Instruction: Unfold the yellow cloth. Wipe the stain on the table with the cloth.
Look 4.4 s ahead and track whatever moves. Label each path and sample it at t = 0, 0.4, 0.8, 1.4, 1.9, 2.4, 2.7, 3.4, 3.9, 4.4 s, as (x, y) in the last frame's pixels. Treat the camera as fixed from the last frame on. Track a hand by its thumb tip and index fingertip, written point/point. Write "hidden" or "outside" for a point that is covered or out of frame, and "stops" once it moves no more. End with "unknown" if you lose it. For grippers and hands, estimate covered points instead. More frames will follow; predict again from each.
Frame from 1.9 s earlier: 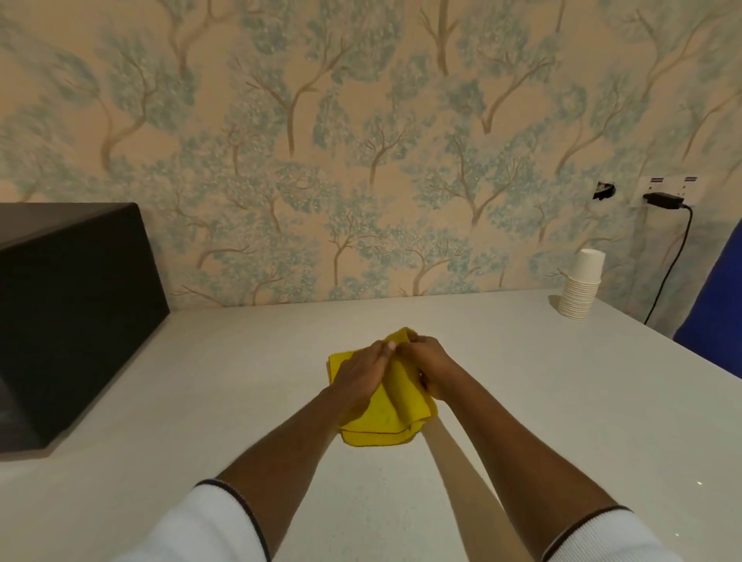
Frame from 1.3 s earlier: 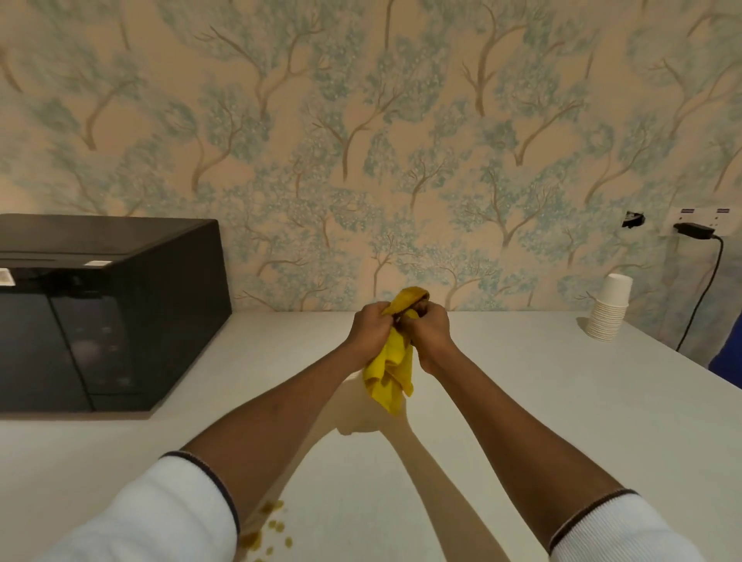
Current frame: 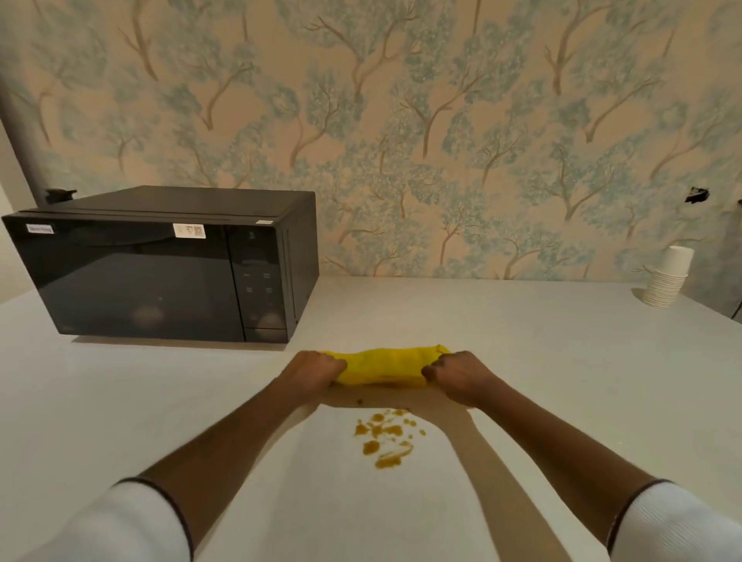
yellow cloth: (386, 365) (376, 394) (377, 389) (377, 448) (421, 459) (370, 406) (354, 454) (383, 416) (371, 485) (378, 426)
left hand: (328, 378)/(331, 373) (361, 363)/(347, 361) (374, 392)/(371, 367) (376, 451)/(373, 413) (417, 464)/(413, 423) (369, 410)/(366, 381) (353, 457)/(351, 417) (382, 419)/(377, 387) (371, 494)/(367, 441) (377, 427)/(371, 394)
right hand: (446, 375)/(435, 374) (397, 371)/(423, 382) (378, 387)/(389, 363) (377, 449)/(391, 412) (417, 457)/(434, 418) (368, 407)/(384, 378) (352, 455)/(367, 414) (379, 411)/(393, 382) (369, 489)/(381, 436) (376, 423)/(389, 389)

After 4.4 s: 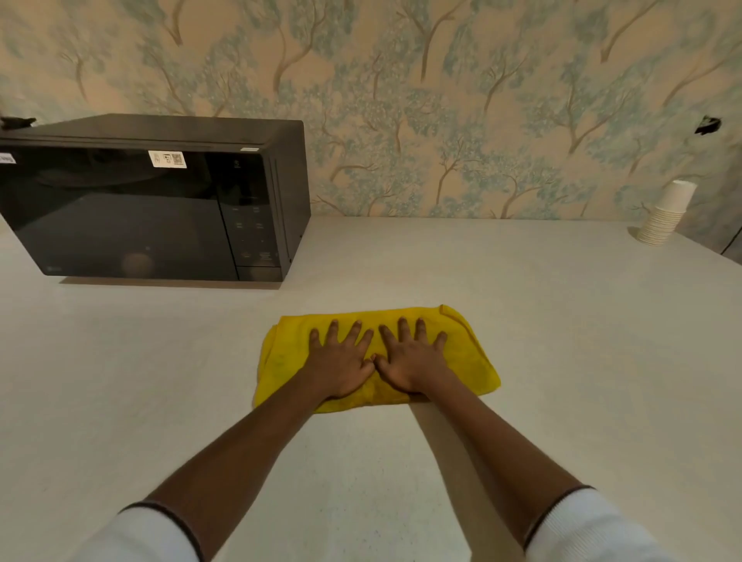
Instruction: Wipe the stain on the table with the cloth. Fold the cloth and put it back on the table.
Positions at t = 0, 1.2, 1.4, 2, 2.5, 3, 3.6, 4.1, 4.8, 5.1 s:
yellow cloth: (376, 356) (375, 399) (369, 395) (373, 393) (382, 346) (380, 337) (388, 329) (403, 317) (464, 300) (488, 277)
left hand: (375, 357)/(369, 327) (385, 372)/(361, 351) (370, 340)/(349, 321) (371, 354)/(349, 339) (363, 292)/(358, 272) (353, 266)/(315, 229) (348, 283)/(317, 221) (366, 264)/(353, 246) (419, 246)/(413, 252) (448, 233)/(437, 242)
right hand: (373, 353)/(385, 323) (388, 374)/(381, 329) (416, 357)/(443, 349) (432, 371)/(438, 390) (448, 339)/(479, 301) (467, 287)/(463, 277) (469, 302)/(489, 261) (496, 266)/(489, 264) (508, 291)/(507, 281) (538, 250)/(534, 239)

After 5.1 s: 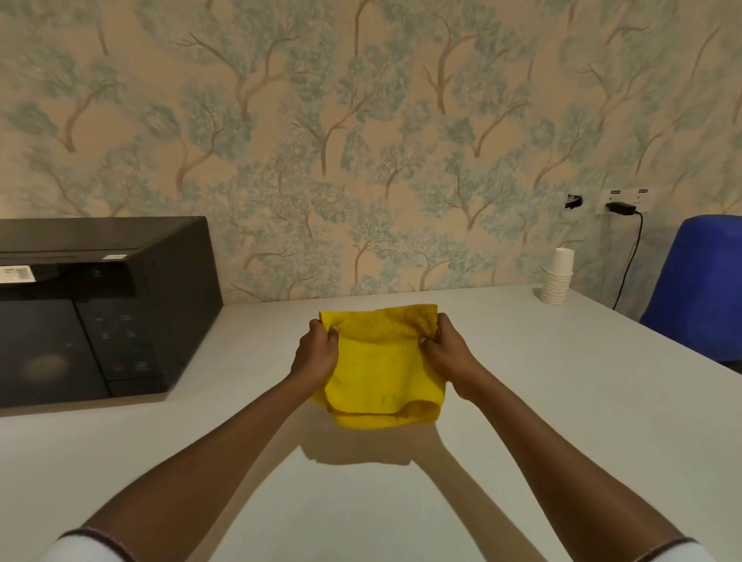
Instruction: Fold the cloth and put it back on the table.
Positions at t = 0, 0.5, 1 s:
yellow cloth: (380, 367) (393, 364) (397, 359)
left hand: (335, 325)/(328, 334) (362, 338)/(356, 343) (374, 342)/(348, 322)
right hand: (423, 336)/(421, 324) (425, 339)/(426, 328) (413, 346)/(428, 324)

